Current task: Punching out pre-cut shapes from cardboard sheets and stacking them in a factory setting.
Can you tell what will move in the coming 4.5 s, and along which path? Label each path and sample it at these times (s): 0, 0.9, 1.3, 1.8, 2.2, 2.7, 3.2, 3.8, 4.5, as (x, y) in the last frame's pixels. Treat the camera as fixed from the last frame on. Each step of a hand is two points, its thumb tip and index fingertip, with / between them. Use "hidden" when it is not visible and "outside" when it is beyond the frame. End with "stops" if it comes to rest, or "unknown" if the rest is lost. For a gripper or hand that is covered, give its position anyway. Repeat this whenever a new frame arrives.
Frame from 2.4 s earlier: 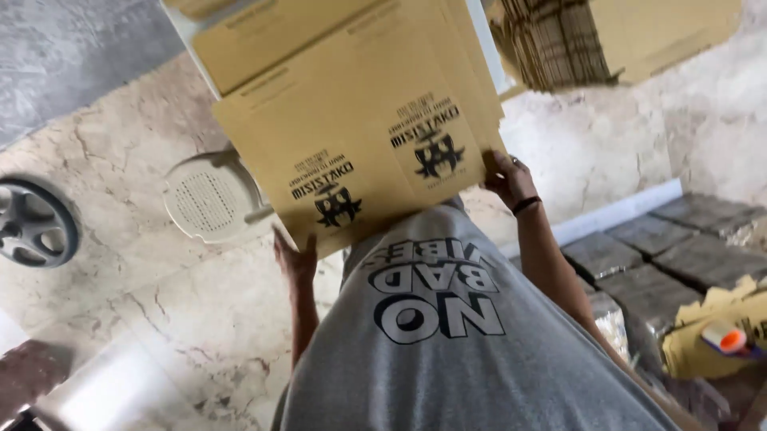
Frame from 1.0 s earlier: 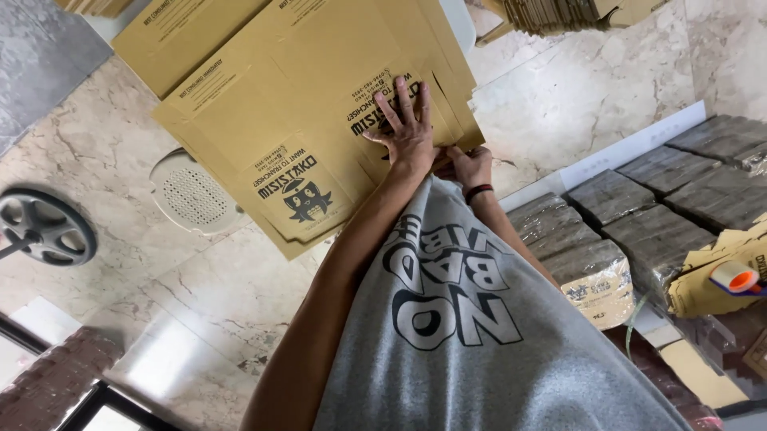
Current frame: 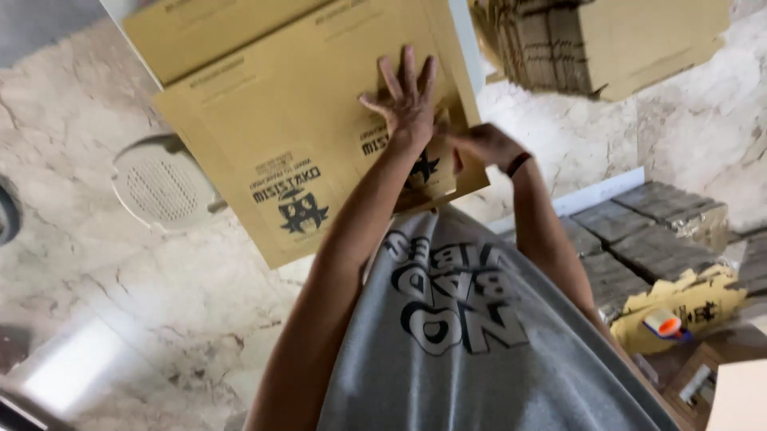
printed die-cut cardboard sheet: (321, 120) (324, 121) (323, 119) (319, 119) (319, 121) (316, 129) (315, 140) (330, 159) (338, 166)
left hand: (419, 134)/(431, 66) (430, 83)/(401, 25) (424, 96)/(408, 36) (407, 99)/(415, 31) (410, 100)/(420, 44) (393, 97)/(425, 35) (377, 130)/(367, 93) (354, 218)/(324, 164) (310, 207)/(323, 163)
right hand: (445, 139)/(455, 158) (451, 97)/(453, 112) (454, 92)/(456, 114) (449, 71)/(448, 87) (425, 38)/(438, 61) outside/(451, 33) (503, 177)/(512, 169) (344, 229)/(354, 229) (338, 235)/(347, 241)

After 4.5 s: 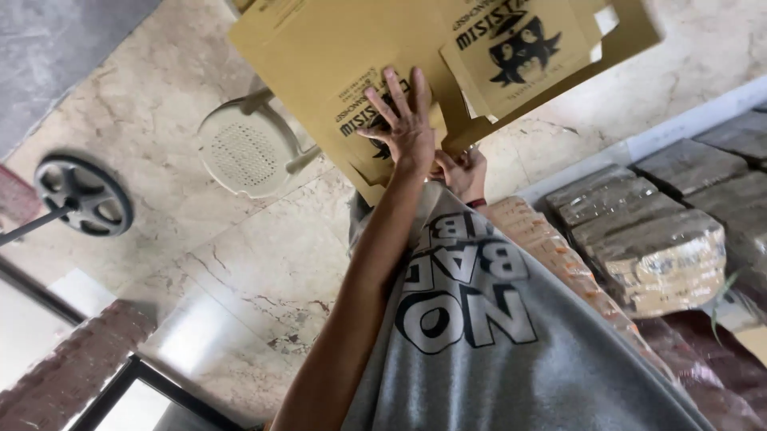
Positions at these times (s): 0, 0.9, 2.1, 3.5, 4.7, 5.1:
printed die-cut cardboard sheet: (437, 60) (393, 98) (429, 42) (367, 25) (365, 38) (375, 35)
left hand: (403, 125)/(416, 65) (390, 154)/(384, 77) (343, 155)/(362, 158) (305, 124)/(337, 130) (284, 120)/(303, 128) (267, 97)/(296, 95)
right hand: (439, 151)/(450, 156) (367, 180)/(369, 205) (362, 152)/(405, 156) (312, 117)/(348, 122) (307, 110)/(344, 128) (343, 108)/(363, 109)

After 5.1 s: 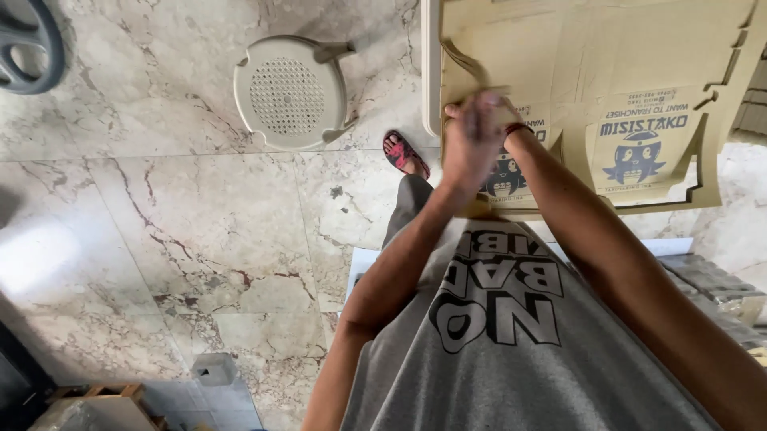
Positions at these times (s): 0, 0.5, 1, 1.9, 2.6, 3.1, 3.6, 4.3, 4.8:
printed die-cut cardboard sheet: (581, 96) (567, 111) (572, 113) (596, 90) (593, 97) (599, 96) (603, 95) (603, 87) (595, 86)
left hand: (487, 97)/(498, 106) (447, 171)/(458, 168) (451, 180)/(444, 171) (561, 90)/(552, 21) (554, 105)/(545, 36) (515, 108)/(550, 44) (576, 107)/(550, 89) (611, 107)/(617, 130) (602, 109)/(596, 124)
right hand: (462, 124)/(475, 133) (555, 154)/(590, 144) (550, 163)/(581, 182) (597, 124)/(578, 140) (589, 123)/(572, 145) (624, 120)/(626, 143) (592, 127)/(572, 144) (604, 101)/(635, 124) (610, 100)/(637, 125)

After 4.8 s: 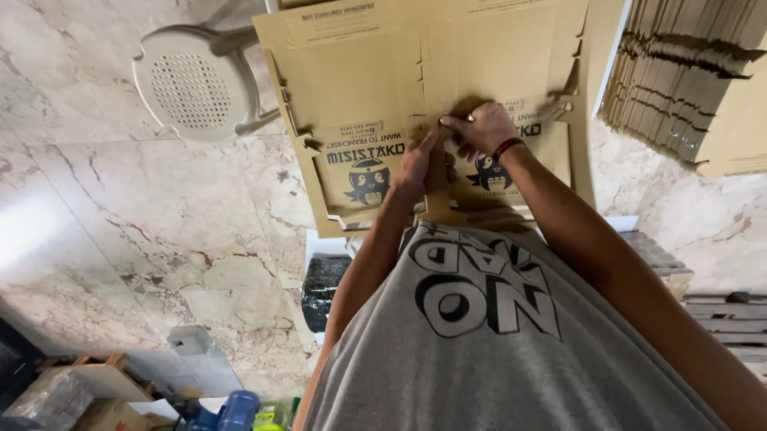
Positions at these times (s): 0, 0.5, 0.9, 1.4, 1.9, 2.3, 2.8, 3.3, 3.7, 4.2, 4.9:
printed die-cut cardboard sheet: (425, 108) (427, 108) (423, 104) (424, 111) (429, 116) (428, 109) (442, 114) (427, 106) (426, 144) (552, 203) (423, 152)
left hand: (440, 129)/(445, 139) (448, 121)/(449, 137) (440, 122)/(453, 150) (439, 119)/(445, 133) (428, 114)/(435, 136) (428, 123)/(438, 134) (447, 120)/(457, 125) (414, 80)/(394, 78) (454, 53)/(436, 9) (489, 143)/(477, 135) (394, 210)/(399, 206)
right hand: (435, 124)/(465, 147) (431, 102)/(455, 124) (432, 106)/(454, 127) (435, 105)/(455, 129) (438, 105)/(446, 118) (428, 120)/(433, 118) (444, 118)/(452, 123) (484, 209)/(479, 231) (443, 209)/(437, 196) (530, 252)/(542, 238) (440, 59)/(460, 7)

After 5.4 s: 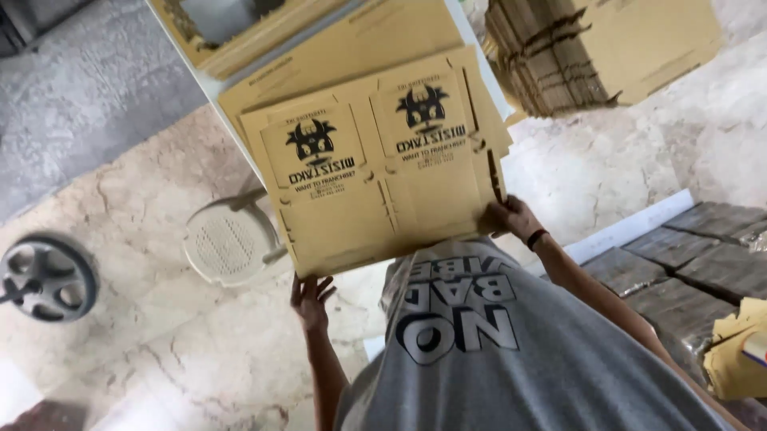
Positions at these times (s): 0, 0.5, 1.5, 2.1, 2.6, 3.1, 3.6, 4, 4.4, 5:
printed die-cut cardboard sheet: (378, 165) (370, 142) (382, 137) (361, 145) (360, 144) (371, 144) (360, 155) (358, 158) (366, 158) (366, 161)
left hand: (312, 283)/(301, 273) (365, 217)/(334, 204) (485, 167)/(458, 121) (481, 182)/(463, 126) (459, 175)/(465, 127) (460, 176)/(467, 127) (396, 192)/(449, 187) (401, 183)/(447, 187) (401, 185)/(448, 182) (400, 184)/(443, 170)
right hand: (486, 209)/(497, 202) (495, 177)/(500, 168) (500, 172)/(500, 168) (492, 174)/(496, 174) (484, 177)/(504, 193) (492, 183)/(501, 191) (428, 208)/(423, 227) (429, 202)/(426, 227) (417, 221)/(411, 228) (404, 212)/(411, 237)

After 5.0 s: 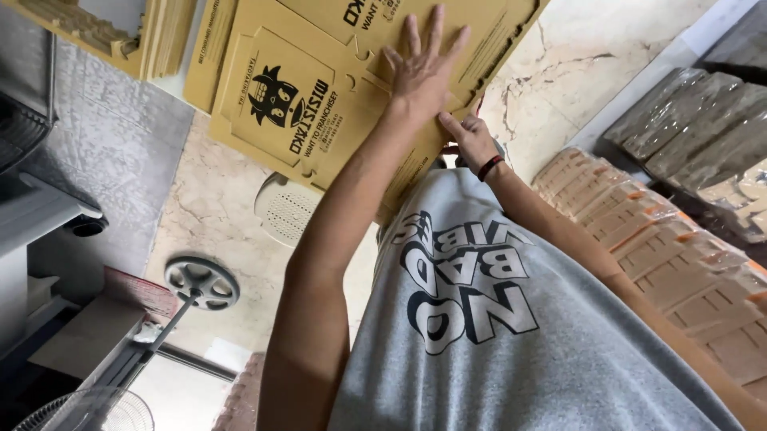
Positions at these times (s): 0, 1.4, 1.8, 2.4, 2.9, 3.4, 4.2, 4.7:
printed die-cut cardboard sheet: (366, 78) (362, 63) (364, 46) (365, 72) (348, 91) (357, 57) (343, 40) (343, 40)
left hand: (421, 80)/(469, 30) (491, 55)/(473, 35) (512, 53)/(494, 73) (486, 78)/(487, 71) (508, 67)/(506, 52) (521, 25)/(508, 2) outside outside
right hand: (441, 114)/(463, 139) (442, 116)/(457, 142) (509, 56)/(501, 66) outside/(500, 6) outside unknown

